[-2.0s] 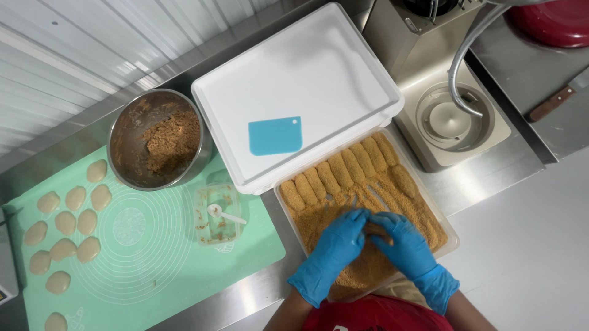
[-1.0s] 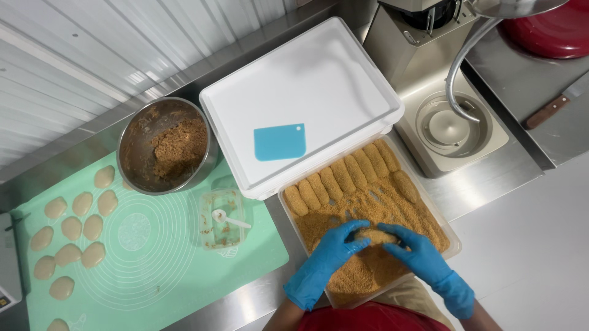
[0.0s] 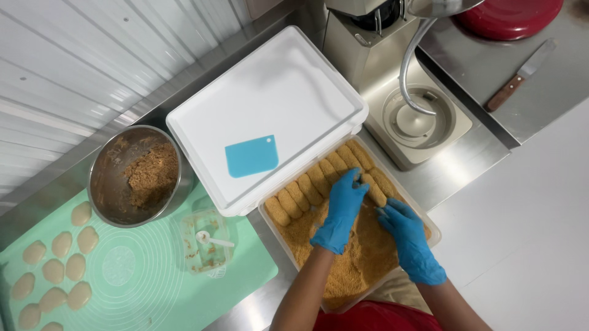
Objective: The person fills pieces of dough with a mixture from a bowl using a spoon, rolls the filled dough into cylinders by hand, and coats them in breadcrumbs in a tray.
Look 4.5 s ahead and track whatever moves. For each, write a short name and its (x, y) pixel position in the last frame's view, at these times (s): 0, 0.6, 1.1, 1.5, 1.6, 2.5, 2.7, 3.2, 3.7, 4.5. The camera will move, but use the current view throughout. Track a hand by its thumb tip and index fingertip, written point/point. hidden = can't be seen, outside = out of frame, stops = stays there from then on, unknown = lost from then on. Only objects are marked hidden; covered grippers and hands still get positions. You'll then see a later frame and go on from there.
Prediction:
breadcrumb-coated dough roll: (374, 189) (371, 192) (347, 197) (347, 197) (347, 197) hidden hidden hidden hidden hidden
dough piece: (79, 295) (79, 295) (79, 295) (79, 295) (79, 295) (79, 295) (79, 295) (71, 286) (66, 293) (65, 307)
left hand: (368, 188)/(361, 175) (367, 195)/(358, 180) (385, 221)/(370, 216) (283, 272)/(289, 262) (265, 270)/(274, 263) (156, 320)/(155, 309) outside outside (59, 315)/(46, 303) (51, 297)/(76, 272)
right hand: (391, 213)/(388, 205) (397, 209)/(384, 203) (407, 222)/(407, 222) (278, 235)/(275, 218) (243, 231)/(237, 215) (226, 173)/(229, 161) (192, 185)/(190, 168) (80, 282)/(62, 274) (74, 288)/(62, 283) (35, 315)/(27, 305)

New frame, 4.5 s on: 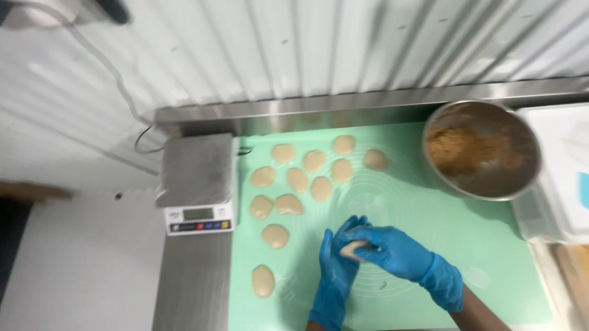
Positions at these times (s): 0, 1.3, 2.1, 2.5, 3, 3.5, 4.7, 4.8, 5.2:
dough piece: (354, 250) (436, 248) (453, 297) (452, 288) (462, 292) (457, 275) (464, 265) (463, 265) (457, 260)
steel bowl of filling: (481, 151) (481, 151) (500, 228) (511, 228) stops
white plastic spoon: hidden (487, 148) (486, 235) (462, 236) (465, 252) (500, 273) (502, 261) (515, 251) (494, 257)
left hand: (328, 231)/(351, 219) (424, 232)/(435, 239) (448, 271)/(459, 289) (452, 266)/(447, 278) (457, 269)/(464, 288) (447, 263)/(464, 261) (449, 254)/(464, 245) (443, 252)/(459, 243) (438, 246)/(453, 238)
right hand: (362, 250)/(349, 234) (486, 169)/(479, 161) (508, 259)/(483, 235) (478, 246)/(459, 230) (477, 257)/(462, 247) (518, 288)/(504, 267) (525, 275)/(507, 255) (531, 264)/(520, 245) (513, 261)/(504, 254)

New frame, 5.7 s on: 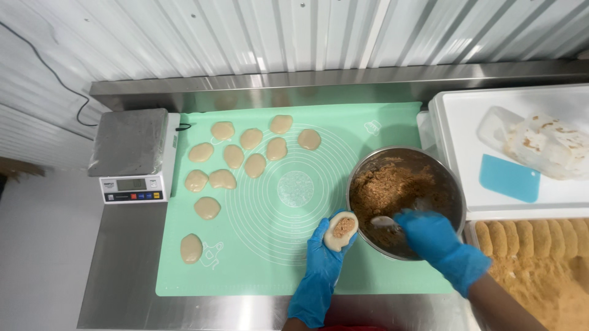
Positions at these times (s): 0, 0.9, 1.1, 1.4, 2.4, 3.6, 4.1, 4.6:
dough piece: (341, 231) (357, 245) (352, 237) (353, 240) (352, 237) (346, 238) (346, 230) (338, 235)
white plastic spoon: (389, 222) (379, 241) (392, 244) (383, 241) (395, 218) stops
left hand: (321, 223)/(336, 218) (334, 231)/(362, 231) (329, 226)/(353, 224) (335, 224)/(360, 219) (335, 226)/(352, 218) (327, 220)/(351, 209) (344, 237)/(343, 217) (330, 233)/(332, 224)
right hand: (407, 226)/(397, 220) (413, 250)/(393, 238) (420, 256)/(405, 244) (405, 250)/(403, 239) (366, 228)/(362, 220) (369, 246)/(373, 224) (356, 234)/(353, 224) (343, 254)/(355, 222)

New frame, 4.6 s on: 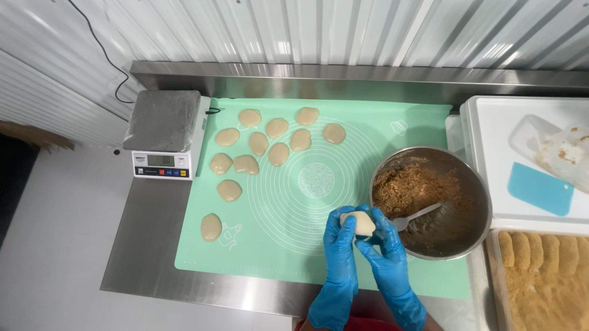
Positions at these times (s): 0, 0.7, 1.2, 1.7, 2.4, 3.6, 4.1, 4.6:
dough piece: (358, 223) (304, 231) (296, 223) (296, 227) (299, 219) (295, 193) (294, 197) (300, 208)
left hand: (351, 220)/(353, 213) (305, 239)/(293, 218) (290, 225)/(289, 219) (289, 236)/(288, 220) (292, 230)/(294, 210) (291, 207)/(287, 181) (291, 201)/(295, 194) (304, 215)/(303, 200)
right hand: (361, 243)/(376, 213) (316, 230)/(314, 214) (303, 221)/(300, 214) (313, 232)/(300, 217) (310, 222)/(298, 207) (304, 201)/(298, 180) (308, 195)/(303, 187) (313, 203)/(311, 196)

